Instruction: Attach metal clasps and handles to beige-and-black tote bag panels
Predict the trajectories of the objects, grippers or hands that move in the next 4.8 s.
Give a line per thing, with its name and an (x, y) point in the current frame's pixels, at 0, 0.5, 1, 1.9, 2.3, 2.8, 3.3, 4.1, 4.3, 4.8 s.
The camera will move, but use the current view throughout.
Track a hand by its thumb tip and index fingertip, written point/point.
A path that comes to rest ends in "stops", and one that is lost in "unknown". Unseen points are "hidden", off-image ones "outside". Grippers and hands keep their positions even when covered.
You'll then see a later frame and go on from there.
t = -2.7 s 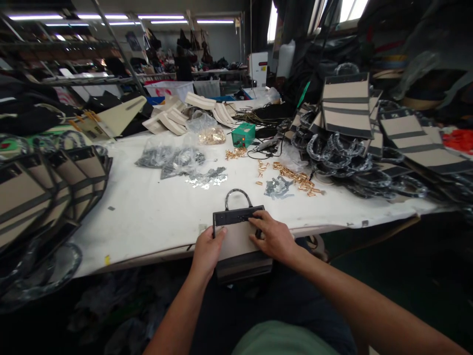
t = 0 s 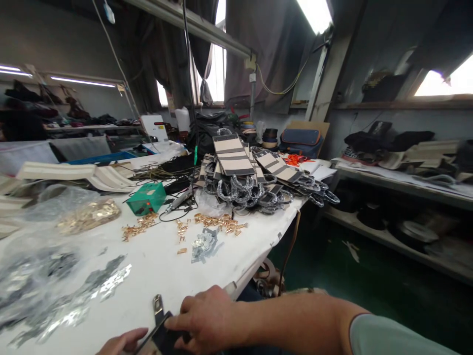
beige-and-black bag panel with handles: (159, 343) outside outside (168, 349) outside outside outside outside outside outside
dark-handled hand tool: hidden hidden hidden hidden (215, 245) (223, 238) (178, 282) (167, 318) (173, 315) (167, 304)
narrow silver backing plate: hidden hidden hidden hidden hidden hidden (162, 307) (161, 343) (163, 343) (167, 339)
right hand: (174, 354)/(172, 327) (175, 347)/(168, 328) (176, 349)/(166, 331) outside/(172, 336) (214, 255)/(213, 251) (225, 245)/(223, 242) (176, 302)/(168, 301) (170, 334)/(162, 338) (170, 334)/(168, 333) (159, 262)/(168, 273)

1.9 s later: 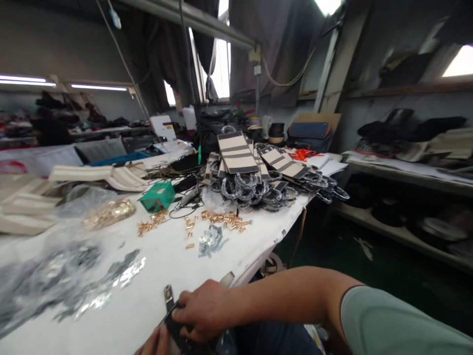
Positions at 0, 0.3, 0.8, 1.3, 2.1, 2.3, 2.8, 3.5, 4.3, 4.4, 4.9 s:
beige-and-black bag panel with handles: (177, 335) (171, 348) outside outside outside outside outside outside outside outside outside
dark-handled hand tool: hidden (219, 243) (228, 235) (185, 277) (177, 308) (182, 305) (173, 298) (152, 311) (145, 335) (138, 335) (139, 338)
narrow silver backing plate: hidden hidden hidden (170, 299) (172, 329) (174, 329) (177, 326) (174, 331) (170, 337) (176, 330) (176, 335)
right hand: (180, 343)/(181, 324) (218, 252)/(218, 248) (230, 242)/(228, 240) (183, 295)/(177, 294) (179, 322)/(173, 325) (180, 322)/(178, 321) (165, 260)/(174, 269) (126, 324)/(145, 325) (124, 327)/(143, 340) (111, 341)/(136, 349) (120, 333)/(142, 342)

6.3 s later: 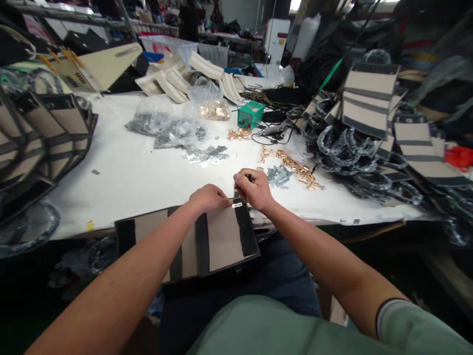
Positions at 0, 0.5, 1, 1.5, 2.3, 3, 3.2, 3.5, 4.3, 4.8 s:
dark-handled hand tool: (246, 181) (285, 182) (229, 157) (226, 153) (254, 182) (249, 213) (247, 214) (247, 214) (252, 210) (255, 206)
square silver clasp washer: hidden hidden hidden hidden (243, 192) (239, 223) stops
left hand: (231, 203)/(224, 204) (227, 201)/(224, 200) (236, 269)/(233, 215) (235, 262)/(239, 230) (237, 260)/(243, 229) (238, 260)/(239, 227) (238, 260)/(241, 230) (238, 260)/(244, 232) (238, 259)/(244, 230) (240, 260)/(245, 228)
right hand: (235, 176)/(238, 190) (281, 185)/(280, 185) (224, 163)/(225, 158) (222, 159)/(224, 156) (246, 193)/(239, 187) (241, 224)/(241, 220) (242, 223)/(241, 220) (242, 222)/(241, 221) (245, 216)/(247, 214) (268, 178)/(269, 192)

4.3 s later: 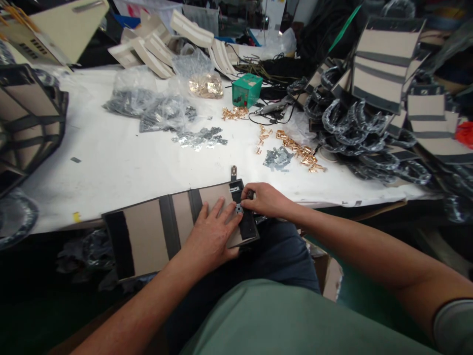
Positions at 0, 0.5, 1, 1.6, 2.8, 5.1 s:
beige-and-black bag panel with handles: (181, 227) (183, 224) (182, 226) (177, 229) (182, 226) (273, 239)
dark-handled hand tool: (251, 195) (253, 191) (236, 191) (218, 198) (279, 261) (254, 170)
narrow silver backing plate: (235, 188) (235, 188) hidden hidden (235, 189) (236, 247)
square silver clasp washer: (239, 208) (239, 208) hidden hidden (239, 209) (240, 221)
left hand: (237, 245)/(242, 216) (239, 246)/(243, 214) (235, 245)/(242, 212) (235, 246)/(240, 215) (236, 246)/(240, 216) (237, 231)/(242, 229)
right hand: (243, 202)/(245, 199) (267, 160)/(269, 176) (216, 189)/(231, 199) (198, 201)/(219, 208) (263, 222)/(263, 238) (231, 182)/(243, 179)

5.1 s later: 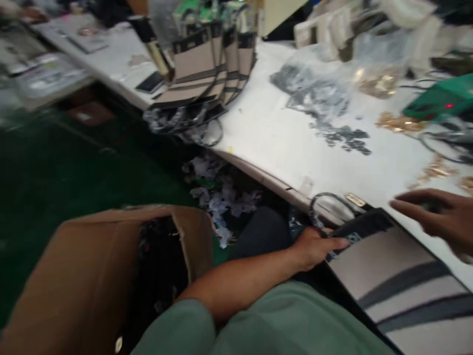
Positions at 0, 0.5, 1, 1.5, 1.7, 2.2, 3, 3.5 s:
beige-and-black bag panel with handles: (403, 291) (352, 268) (369, 272) (390, 275) (393, 276) (411, 275) (428, 264) (420, 264)
dark-handled hand tool: (432, 205) hidden hidden hidden hidden (418, 217) (408, 232) (389, 207)
narrow silver backing plate: (332, 255) (327, 257) (326, 249) (324, 240) (328, 239) (338, 240) stops
square silver clasp washer: (353, 238) (342, 240) (344, 234) (346, 226) (349, 227) (354, 224) hidden hidden
left hand: (349, 245)/(344, 245) (344, 257)/(331, 246) unknown

